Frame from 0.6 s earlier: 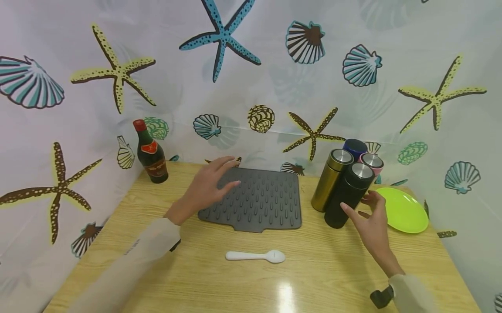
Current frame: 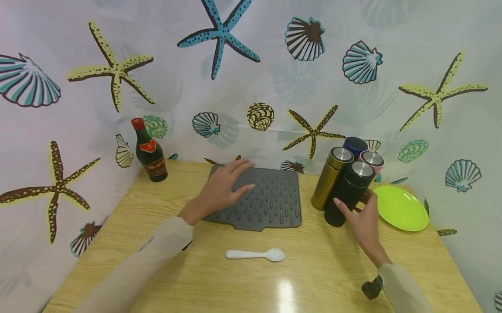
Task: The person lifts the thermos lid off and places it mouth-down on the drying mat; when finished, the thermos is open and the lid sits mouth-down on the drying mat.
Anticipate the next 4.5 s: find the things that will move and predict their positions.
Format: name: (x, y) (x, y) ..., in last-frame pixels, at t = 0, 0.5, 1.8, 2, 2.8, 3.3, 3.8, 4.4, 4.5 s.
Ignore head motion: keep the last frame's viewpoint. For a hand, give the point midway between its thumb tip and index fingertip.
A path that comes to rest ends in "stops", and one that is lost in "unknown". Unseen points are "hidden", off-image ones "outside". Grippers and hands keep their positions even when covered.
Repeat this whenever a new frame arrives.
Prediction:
black thermos body: (345, 199) (343, 201) (313, 219) (311, 221) (301, 228) (312, 215) (317, 213) stops
black thermos lid: (362, 173) (358, 174) (276, 214) (273, 215) (267, 215) (270, 206) (279, 207) stops
left hand: (241, 174) (258, 178) (276, 213) (274, 216) (263, 205) (266, 198) (265, 207) (262, 195) (263, 196)
right hand: (326, 189) (322, 189) (285, 211) (281, 213) (272, 216) (280, 209) (285, 207) stops

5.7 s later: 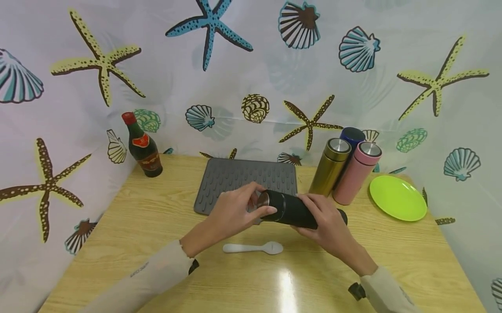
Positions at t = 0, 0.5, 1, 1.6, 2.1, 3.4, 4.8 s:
black thermos body: (311, 213) (310, 212) (309, 212) (313, 211) (309, 211) (340, 199) (335, 195)
black thermos lid: (270, 205) (282, 198) (273, 204) (277, 202) (266, 198) (220, 164) (221, 169)
left hand: (255, 195) (264, 201) (263, 198) (262, 203) (256, 189) (215, 160) (215, 165)
right hand: (278, 207) (282, 204) (279, 206) (281, 204) (280, 203) (320, 184) (314, 184)

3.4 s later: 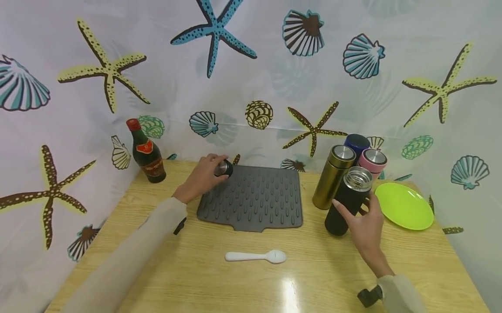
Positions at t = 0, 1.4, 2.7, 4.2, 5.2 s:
pink thermos body: (369, 173) (369, 173) (369, 173) (377, 187) (322, 205)
pink thermos lid: (373, 159) (373, 159) (373, 159) (406, 161) (308, 208)
left hand: (218, 165) (218, 171) (218, 171) (218, 172) (234, 169)
right hand: (325, 190) (318, 190) (352, 179) (362, 182) (309, 214)

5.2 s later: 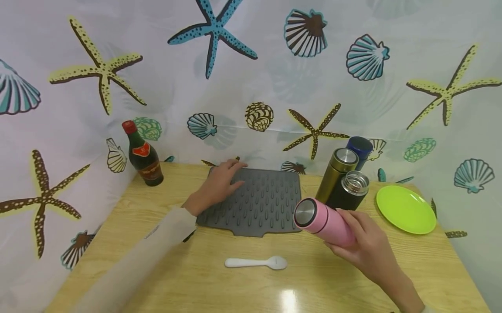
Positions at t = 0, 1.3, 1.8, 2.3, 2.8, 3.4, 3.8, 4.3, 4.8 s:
pink thermos body: (339, 229) (312, 238) (304, 240) (307, 241) (306, 241) (315, 235) (318, 236) (316, 239) (313, 238)
pink thermos lid: (311, 215) (282, 230) (271, 230) (274, 234) (274, 238) (271, 235) (275, 235) (272, 238) (275, 233)
left hand: (233, 172) (265, 229) (260, 218) (266, 241) (261, 240) (265, 225) (261, 239) (260, 227) (259, 233)
right hand: (311, 220) (287, 229) (281, 232) (282, 231) (281, 232) (282, 229) (285, 229) stops

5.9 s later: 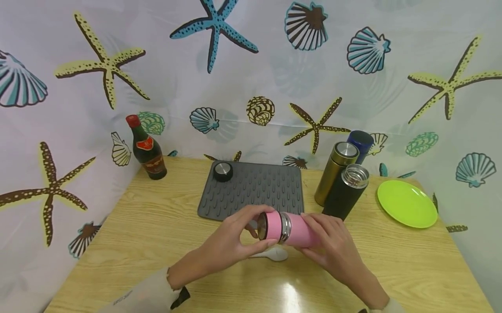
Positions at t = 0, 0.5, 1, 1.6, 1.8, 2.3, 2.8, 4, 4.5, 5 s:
pink thermos body: (308, 232) (305, 228) (317, 224) (356, 215) (364, 212) (377, 203) (374, 195) (372, 186) stops
pink thermos lid: (270, 226) (268, 220) (245, 204) (243, 193) (244, 189) (244, 181) (245, 174) (249, 171) stops
left hand: (259, 219) (257, 213) (239, 200) (237, 191) (238, 186) (236, 176) (237, 171) (241, 168) stops
right hand: (282, 225) (280, 222) (294, 219) (331, 207) (338, 202) (351, 192) (351, 184) (346, 182) (346, 182) (355, 177)

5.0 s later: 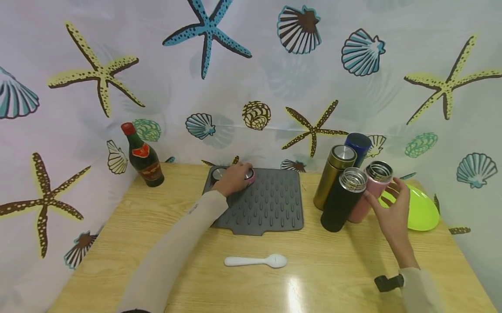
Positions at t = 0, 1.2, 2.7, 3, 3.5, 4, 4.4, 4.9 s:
gold thermos: (332, 177) (330, 176) (311, 178) (309, 178) (307, 172) (299, 170) (302, 169) (298, 184)
right hand: (353, 180) (320, 155) (291, 159) (289, 159) (286, 159) (278, 163) (280, 158) (286, 167)

